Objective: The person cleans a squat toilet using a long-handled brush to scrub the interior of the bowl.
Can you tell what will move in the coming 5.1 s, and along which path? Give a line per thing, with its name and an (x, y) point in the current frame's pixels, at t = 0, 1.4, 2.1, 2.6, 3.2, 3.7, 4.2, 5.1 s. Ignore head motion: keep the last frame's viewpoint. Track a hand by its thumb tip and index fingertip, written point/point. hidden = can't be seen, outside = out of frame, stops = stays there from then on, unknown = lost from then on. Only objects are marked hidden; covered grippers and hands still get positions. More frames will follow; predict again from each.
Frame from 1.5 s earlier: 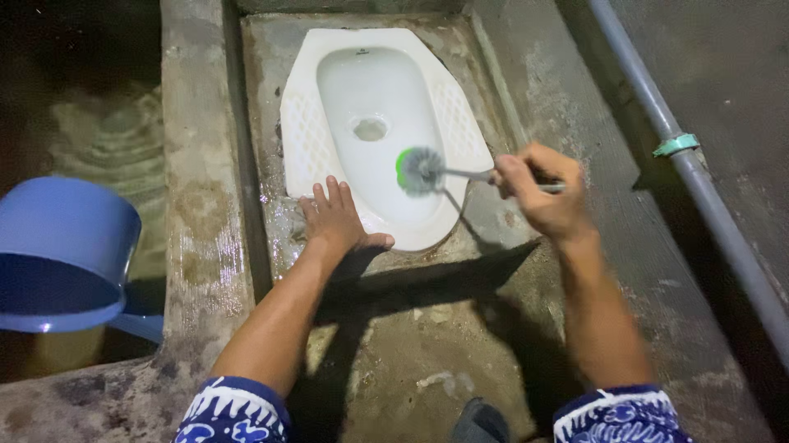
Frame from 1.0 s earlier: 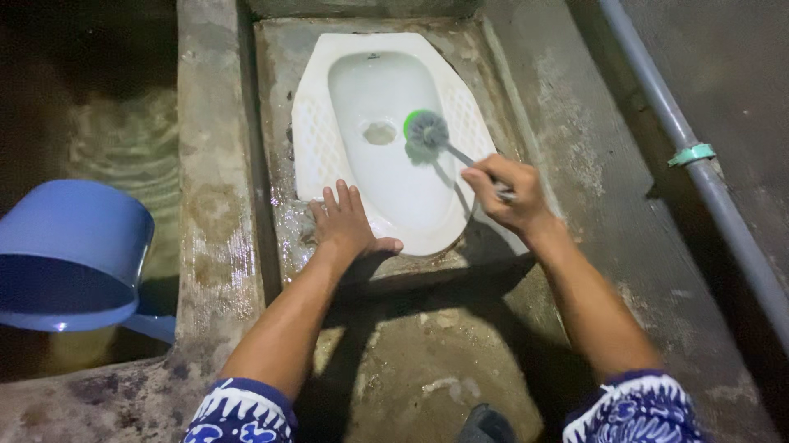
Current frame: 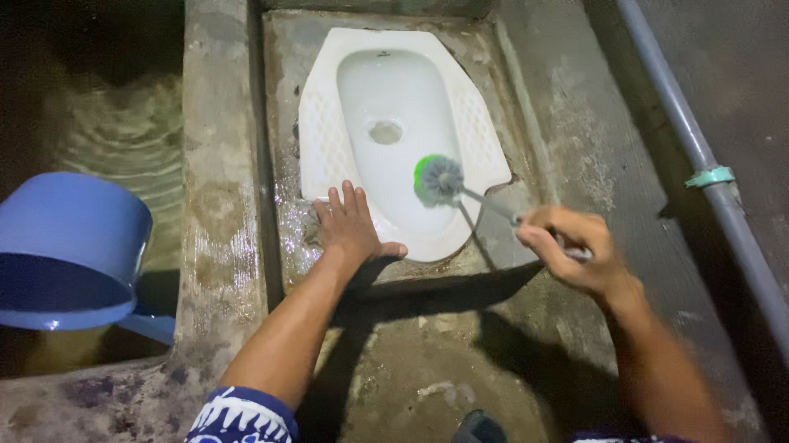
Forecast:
gray and green toilet brush: (472, 194) (455, 191) (454, 179) (460, 177) (477, 203) (449, 227) (432, 222) (423, 225)
left hand: (408, 251)/(357, 189) (408, 251)/(359, 188) (408, 251)/(357, 188) (406, 253)/(356, 190) (408, 254)/(358, 190) (400, 248)/(351, 186) (395, 239)/(397, 251) (358, 274)/(376, 236)
right hand: (525, 227)/(519, 226) (491, 204)/(489, 217) (454, 216)/(453, 221) (487, 194)/(485, 203) (516, 218)/(515, 230) (440, 263)/(446, 271) (401, 283)/(403, 276) (466, 231)/(469, 226)

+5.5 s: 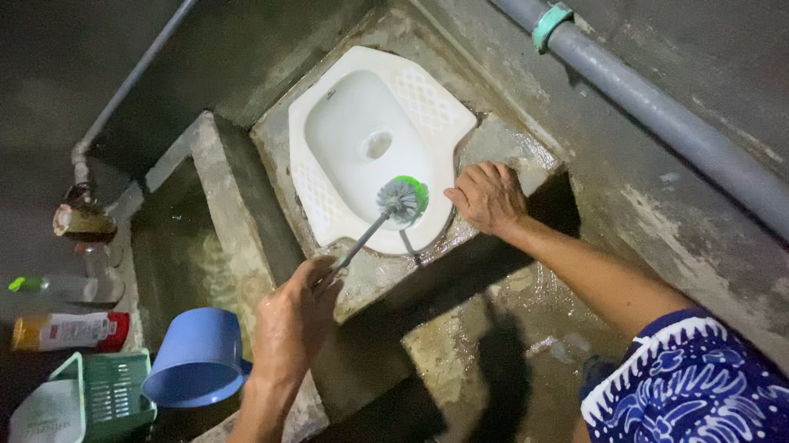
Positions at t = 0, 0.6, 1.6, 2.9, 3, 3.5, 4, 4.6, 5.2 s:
gray and green toilet brush: (378, 223) (377, 199) (386, 185) (377, 167) (387, 178) stops
left hand: (335, 287)/(326, 261) (363, 216)/(369, 213) (344, 218)/(347, 223) (357, 177)/(378, 190) (345, 218)/(370, 226) (353, 222)/(370, 231) (346, 228)/(371, 236) (363, 215)/(378, 225) (359, 199)/(383, 211)

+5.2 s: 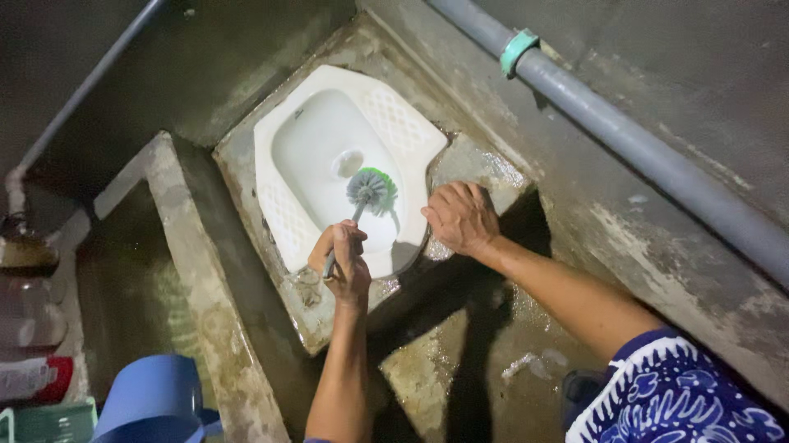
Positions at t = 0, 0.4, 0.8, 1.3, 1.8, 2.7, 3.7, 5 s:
gray and green toilet brush: (359, 210) (357, 220) (358, 236) (356, 239) (356, 246) (355, 256) (349, 244) (338, 244)
left hand: (335, 231)/(360, 240) (345, 237)/(367, 247) (335, 265)/(362, 275) (328, 270)/(355, 274) (321, 279)/(350, 282) (325, 285)/(341, 289) (316, 270)/(349, 272) (307, 272)/(341, 270)

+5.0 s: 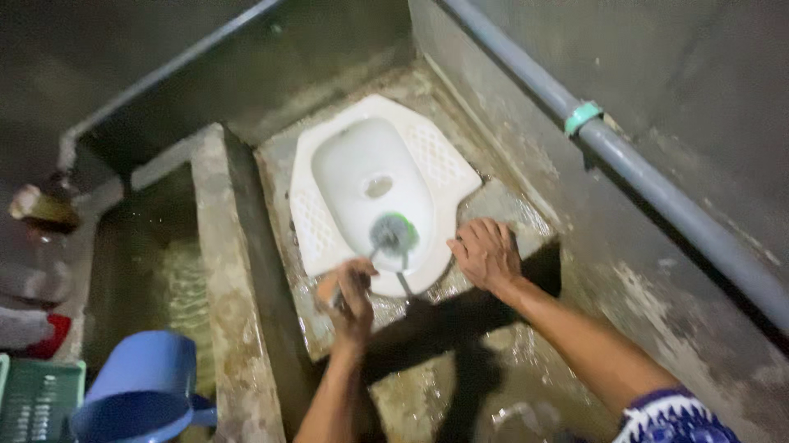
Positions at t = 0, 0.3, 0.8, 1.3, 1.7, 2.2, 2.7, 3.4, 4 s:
gray and green toilet brush: (375, 250) (374, 259) (369, 247) (377, 241) (365, 213) (372, 230) stops
left hand: (344, 270)/(372, 275) (322, 272)/(357, 279) (344, 255)/(371, 263) (361, 248)/(386, 260) (351, 223)/(372, 234) (351, 241)/(375, 251) (354, 246)/(374, 253) (350, 247)/(376, 253) (361, 249)/(382, 254)

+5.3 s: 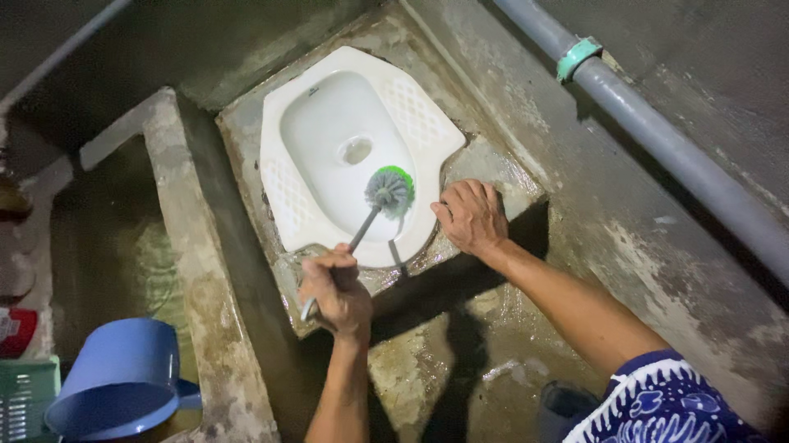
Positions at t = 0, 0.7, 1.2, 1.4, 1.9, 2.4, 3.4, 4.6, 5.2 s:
gray and green toilet brush: (371, 217) (368, 192) (371, 205) (366, 188) (362, 188) (352, 186) (359, 187) (364, 213) (352, 198)
left hand: (316, 268)/(350, 267) (342, 218)/(364, 220) (337, 237)/(360, 239) (340, 216)/(366, 218) (332, 218)/(361, 219) (287, 226)/(319, 224) (331, 215)/(357, 218) (356, 236)/(377, 243) (349, 216)/(369, 221)

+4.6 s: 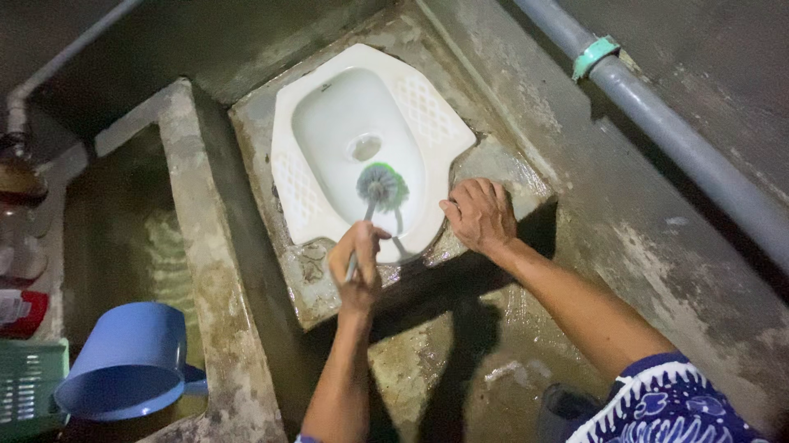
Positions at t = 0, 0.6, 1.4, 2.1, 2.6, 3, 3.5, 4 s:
gray and green toilet brush: (371, 209) (360, 194) (359, 216) (347, 181) (356, 182) (361, 200) (367, 203) (370, 213)
left hand: (364, 231)/(383, 239) (356, 212)/(376, 217) (324, 230)/(352, 236) (365, 194)/(376, 210) (347, 198)/(368, 201) (321, 226)/(349, 227) (308, 242)/(341, 242) (284, 279)/(319, 272)

